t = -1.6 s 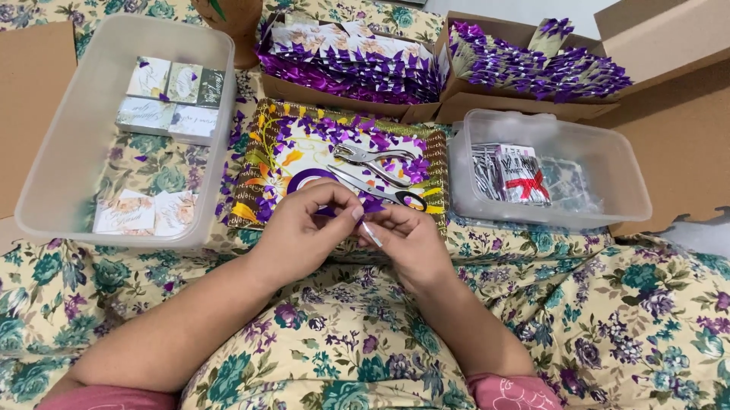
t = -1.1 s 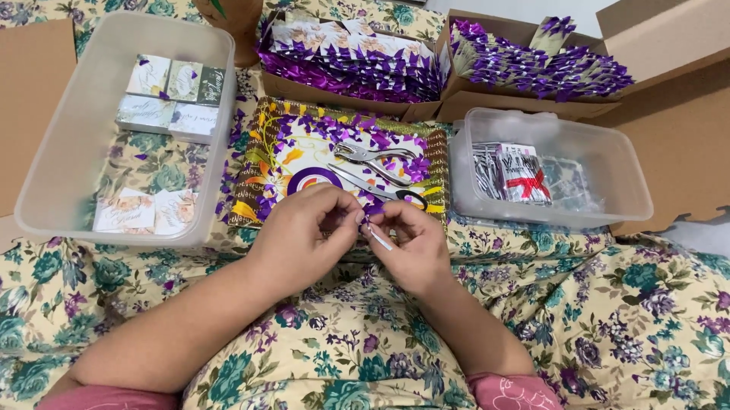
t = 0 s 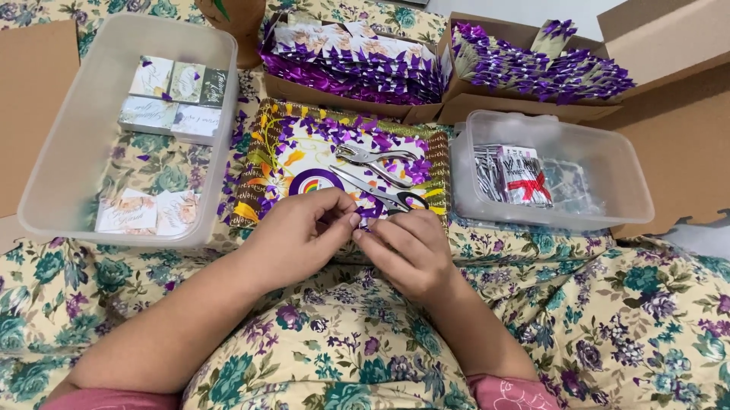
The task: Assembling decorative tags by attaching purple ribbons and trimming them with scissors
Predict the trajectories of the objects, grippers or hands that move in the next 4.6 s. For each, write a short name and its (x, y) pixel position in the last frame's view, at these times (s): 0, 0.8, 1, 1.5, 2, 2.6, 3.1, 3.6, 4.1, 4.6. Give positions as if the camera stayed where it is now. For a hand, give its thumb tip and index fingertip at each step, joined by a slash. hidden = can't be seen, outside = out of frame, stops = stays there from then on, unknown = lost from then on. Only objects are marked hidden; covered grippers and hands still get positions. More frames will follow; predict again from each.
small purple ribbon bow: (362, 222) (373, 235) (383, 243) (389, 247) (384, 238) (380, 229) (377, 227) (376, 219) stops
left hand: (347, 221)/(351, 227) (359, 238)/(371, 225) (365, 255)/(372, 246) (372, 247)/(377, 238) (378, 235)/(381, 221) (370, 228)/(374, 222) (366, 224)/(375, 218) (366, 224)/(371, 218) (368, 223)/(372, 220) (362, 216)/(372, 204)
right hand: (365, 237)/(355, 239) (386, 235)/(384, 229) (384, 231)/(386, 227) (386, 224)/(379, 219) (385, 230)/(381, 228) (386, 229)/(383, 238) (379, 228)/(380, 230) (377, 228)/(376, 214) (382, 226)/(376, 230) (386, 221)/(382, 225)

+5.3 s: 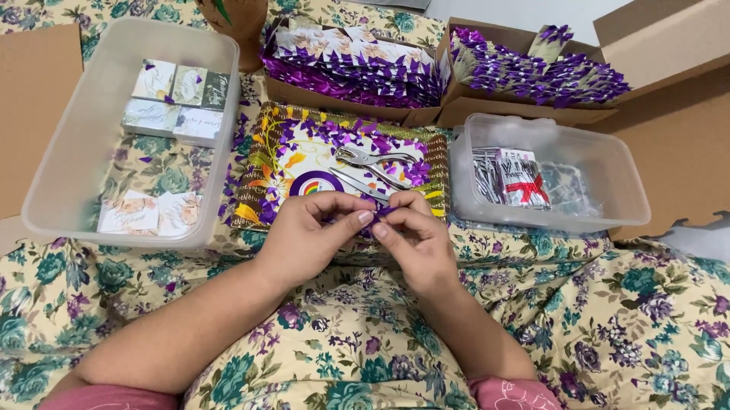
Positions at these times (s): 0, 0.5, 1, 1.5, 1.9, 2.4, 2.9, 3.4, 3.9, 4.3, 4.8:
small purple ribbon bow: (375, 218) (374, 222) (373, 229) (372, 233) (372, 237) (374, 223) (373, 225) (369, 226) (370, 227) (379, 237) (390, 249)
left hand: (363, 218)/(367, 211) (364, 221)/(367, 217) (369, 229)/(374, 221) (363, 224)/(376, 222) (365, 232)/(369, 229) (360, 227)/(363, 222) (357, 226)/(366, 223) (353, 225)/(360, 222) (357, 231)/(364, 224) (365, 234)/(374, 229) (369, 255)/(375, 252)
right hand: (376, 228)/(379, 237) (377, 225)/(383, 206) (383, 222)/(381, 213) (384, 221)/(381, 213) (377, 229)/(376, 220) (377, 238)/(383, 215) (385, 228)/(386, 222) (373, 233)/(368, 238) (369, 247)/(366, 247) (374, 236)/(373, 235) (400, 222)/(396, 212)

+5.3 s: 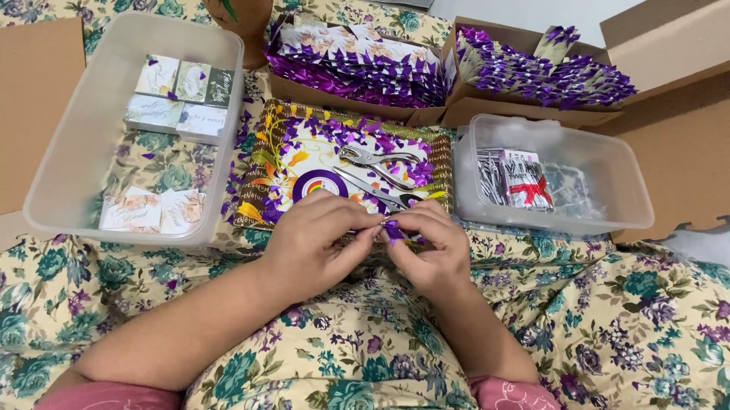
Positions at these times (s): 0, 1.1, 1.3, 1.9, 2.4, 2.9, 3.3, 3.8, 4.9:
small purple ribbon bow: (390, 230) (376, 224) (385, 225) (383, 220) (377, 227) (381, 233) (384, 238) (377, 231) (386, 214)
left hand: (371, 228)/(383, 222) (351, 206)/(374, 213) (368, 225)/(376, 223) (368, 227)/(370, 213) (368, 232)/(372, 223) (370, 225)/(380, 223) (370, 235)/(384, 234) (370, 236)/(376, 229) (337, 206)/(344, 165)
right hand: (386, 231)/(383, 228) (382, 241)/(382, 240) (377, 243)/(379, 241) (378, 238)/(377, 234) (385, 222)/(383, 213) (390, 223)/(383, 228) (392, 224)/(385, 233) (384, 227)/(380, 235) (376, 232)/(379, 226)

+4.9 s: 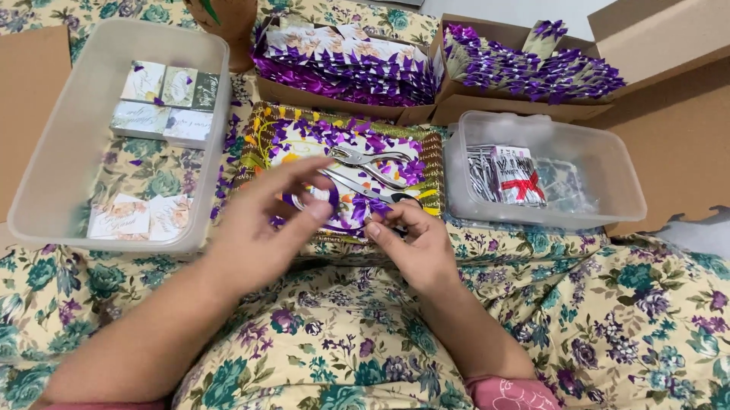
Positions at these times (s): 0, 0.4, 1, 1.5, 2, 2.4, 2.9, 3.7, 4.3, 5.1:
metal hole punch: (367, 161) (367, 161) (367, 161) (370, 157) (376, 163) (380, 156) (401, 184) (392, 201) (387, 208) (384, 210)
peach floral paper tag: (169, 216) (169, 216) (169, 216) (178, 209) (173, 202) (162, 122) (346, 181) (339, 186) (337, 199) (335, 200)
left hand: (325, 205)/(331, 164) (156, 159)/(158, 141) (162, 211)/(158, 203) (166, 236)/(180, 191) (167, 208)/(152, 198) (155, 129)/(145, 117) (342, 186)/(346, 164) (345, 193)/(347, 177) (341, 208)/(350, 195) (336, 209)/(346, 198)
right hand: (368, 230)/(371, 224) (366, 226)/(373, 208) (398, 205)/(391, 191) (390, 174)/(391, 147) (385, 183)/(398, 160) (388, 171)/(399, 151) (396, 198)/(406, 183) (385, 212)/(399, 194) (379, 218)/(403, 202) (372, 228)/(402, 206)

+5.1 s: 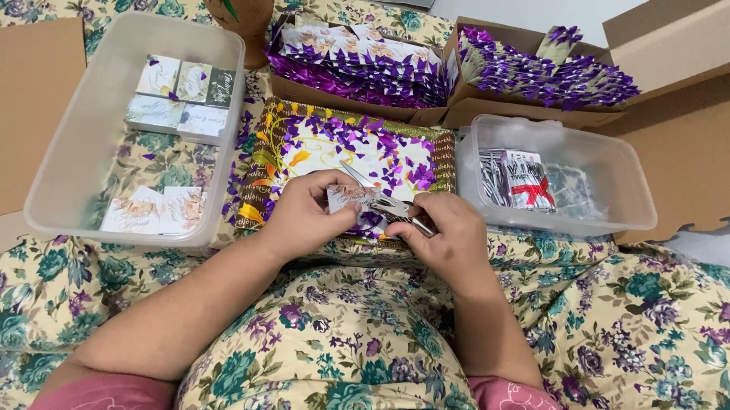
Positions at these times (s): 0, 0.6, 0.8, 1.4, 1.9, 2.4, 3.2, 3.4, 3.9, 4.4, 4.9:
small purple ribbon bow: hidden hidden hidden hidden (407, 184) (371, 184) (375, 197) (370, 197) (364, 195) (359, 191) (364, 197)
silver twist tie: hidden hidden hidden hidden hidden (358, 189) (373, 190) (365, 189) (371, 185) hidden hidden
metal hole punch: (398, 211) (403, 182) (388, 170) (381, 169) stops
peach floral paper tag: (348, 199) (340, 181) (340, 185) (349, 191) (358, 199) (357, 205) (359, 216) (357, 214) (357, 219) (352, 223) (354, 226)
left hand: (347, 209)/(357, 198) (347, 194)/(349, 180) (345, 193)/(339, 177) (349, 190)/(343, 181) (356, 198)/(355, 171) (358, 200)/(354, 177) (356, 199)/(355, 193) (356, 197)/(354, 192) (357, 202)/(356, 197) (351, 203)/(352, 197) (354, 207)/(355, 202)
right hand: (382, 229)/(412, 207) (412, 196)/(417, 170) (392, 189)/(398, 170) (379, 212)/(368, 207) (410, 186)/(416, 179) (378, 186)/(382, 182) (390, 184)/(381, 178) (390, 191)/(376, 185) (372, 204)/(383, 171) (365, 209)/(364, 198) (369, 212)/(369, 195)

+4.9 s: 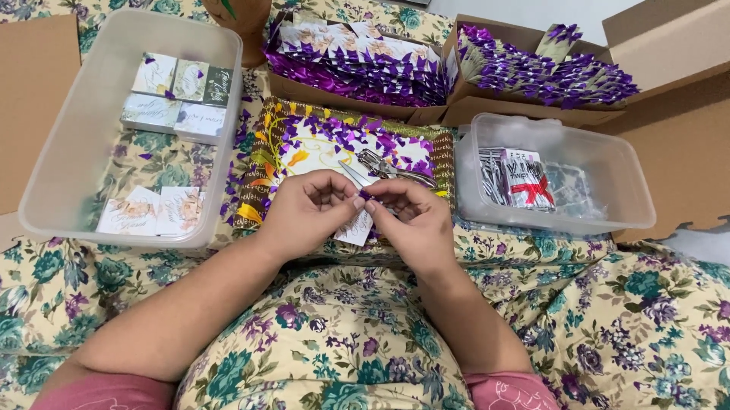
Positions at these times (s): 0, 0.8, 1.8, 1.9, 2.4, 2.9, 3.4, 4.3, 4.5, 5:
small purple ribbon bow: (365, 196) (368, 199) (377, 216) (378, 217) (377, 210) stops
left hand: (355, 206)/(356, 201) (359, 206)/(360, 200) (367, 217)/(367, 210) (364, 217)/(367, 211) (361, 212)/(363, 208) (362, 217)/(362, 209) (362, 219)/(362, 212) (362, 217)/(363, 210) (359, 213)/(361, 210) (360, 209)/(362, 206)
right hand: (370, 211)/(370, 194) (368, 212)/(379, 182) (380, 208)/(387, 192) (379, 208)/(396, 197) (386, 205)/(398, 186) (374, 212)/(391, 190) (375, 211)/(386, 188) (380, 209)/(380, 199) (377, 214)/(377, 205) (395, 200)/(385, 195)

